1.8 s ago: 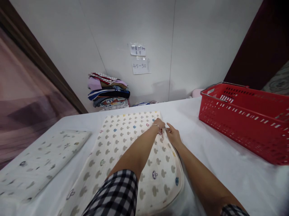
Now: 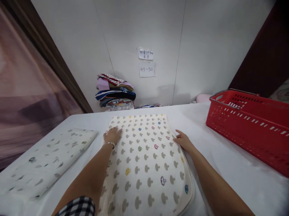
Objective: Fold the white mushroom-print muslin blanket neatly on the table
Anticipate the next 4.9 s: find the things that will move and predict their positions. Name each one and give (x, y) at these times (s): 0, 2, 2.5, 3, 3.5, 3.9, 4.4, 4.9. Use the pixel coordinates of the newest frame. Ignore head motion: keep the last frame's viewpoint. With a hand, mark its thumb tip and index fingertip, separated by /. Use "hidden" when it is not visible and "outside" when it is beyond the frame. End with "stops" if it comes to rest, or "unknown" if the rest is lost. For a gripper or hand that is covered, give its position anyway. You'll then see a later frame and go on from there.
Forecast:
white mushroom-print muslin blanket: (143, 150) (141, 148) (135, 153) (134, 159) (135, 157) (134, 159) (134, 156) (134, 155)
left hand: (121, 129)/(118, 127) (119, 123)/(116, 119) (132, 169)/(134, 155) outside/(175, 198) (189, 215)/(185, 208) outside/(185, 208) (191, 195)/(190, 186) (191, 196)/(191, 185)
right hand: (174, 140)/(175, 131) (163, 118)/(165, 113) (177, 147)/(178, 136) (187, 174)/(189, 158) (192, 181)/(191, 162) (183, 153)/(179, 147) (173, 138)/(173, 138) (174, 137)/(172, 137)

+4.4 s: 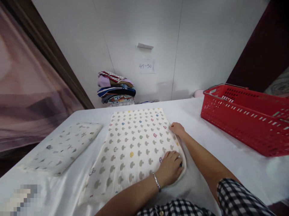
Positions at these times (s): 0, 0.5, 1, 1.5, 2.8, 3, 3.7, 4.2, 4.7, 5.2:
left hand: (183, 169)/(183, 163) (184, 170)/(183, 162) (182, 170)/(184, 162) (182, 170)/(183, 163) (184, 172)/(183, 169) (183, 173)/(182, 169) (184, 173)/(183, 170) (184, 172)/(183, 169) (187, 171)/(183, 172) (187, 170)/(183, 168)

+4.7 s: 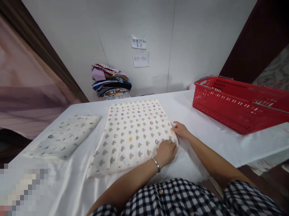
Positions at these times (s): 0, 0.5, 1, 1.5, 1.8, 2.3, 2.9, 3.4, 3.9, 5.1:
left hand: (177, 148)/(175, 149) (177, 148)/(175, 147) (178, 149)/(175, 148) (178, 150)/(176, 148) (178, 150)/(175, 149) (179, 150)/(176, 150) (181, 154)/(178, 150) (113, 147)/(111, 144) (92, 163)/(91, 167) (121, 123)/(115, 119)
right hand: (173, 129)/(173, 122) (173, 125)/(172, 120) (170, 126)/(168, 118) (169, 124)/(169, 117) (170, 123)/(170, 118) (171, 125)/(171, 118) (160, 130)/(159, 123) (161, 131)/(160, 124) (162, 132)/(161, 126) (159, 137)/(157, 128)

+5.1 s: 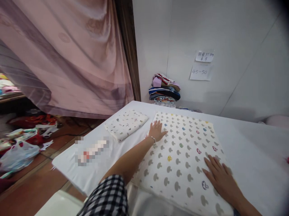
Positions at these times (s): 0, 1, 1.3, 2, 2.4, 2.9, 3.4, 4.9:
left hand: (165, 131)/(160, 124) (159, 127)/(154, 122) (159, 127)/(154, 121) (159, 128)/(154, 122) (159, 128)/(154, 122) (159, 128)/(155, 122) (163, 128)/(158, 122) outside/(213, 213)
right hand: (206, 173)/(204, 159) (197, 130)/(200, 127) (198, 125)/(201, 123) (192, 121)/(196, 120) (181, 121)/(183, 118) (179, 127)/(181, 123) (202, 164)/(204, 153) outside/(236, 204)

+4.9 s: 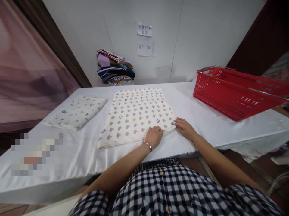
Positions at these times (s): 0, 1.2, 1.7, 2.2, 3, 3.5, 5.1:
left hand: (163, 134)/(163, 133) (164, 133)/(165, 131) (166, 135)/(168, 131) (165, 135)/(167, 130) (162, 135)/(162, 133) (132, 140)/(136, 137) (113, 136)/(111, 127)
right hand: (178, 127)/(173, 124) (176, 127)/(173, 126) (178, 127)/(174, 125) (177, 126)/(173, 125) (176, 127)/(171, 126) (175, 130)/(170, 128) (174, 137)/(166, 132)

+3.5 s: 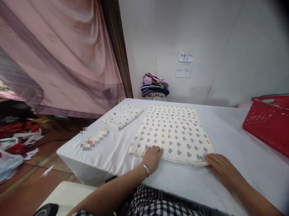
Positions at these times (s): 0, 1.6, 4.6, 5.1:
white mushroom-print muslin blanket: (171, 130) (171, 131) (177, 99) (181, 106)
left hand: (159, 155)/(162, 154) (142, 144)/(142, 135) (146, 65)/(146, 70) (144, 105)/(143, 104)
right hand: (212, 165)/(204, 159) (208, 174)/(199, 163) (240, 65)/(240, 71) (232, 116)/(232, 115)

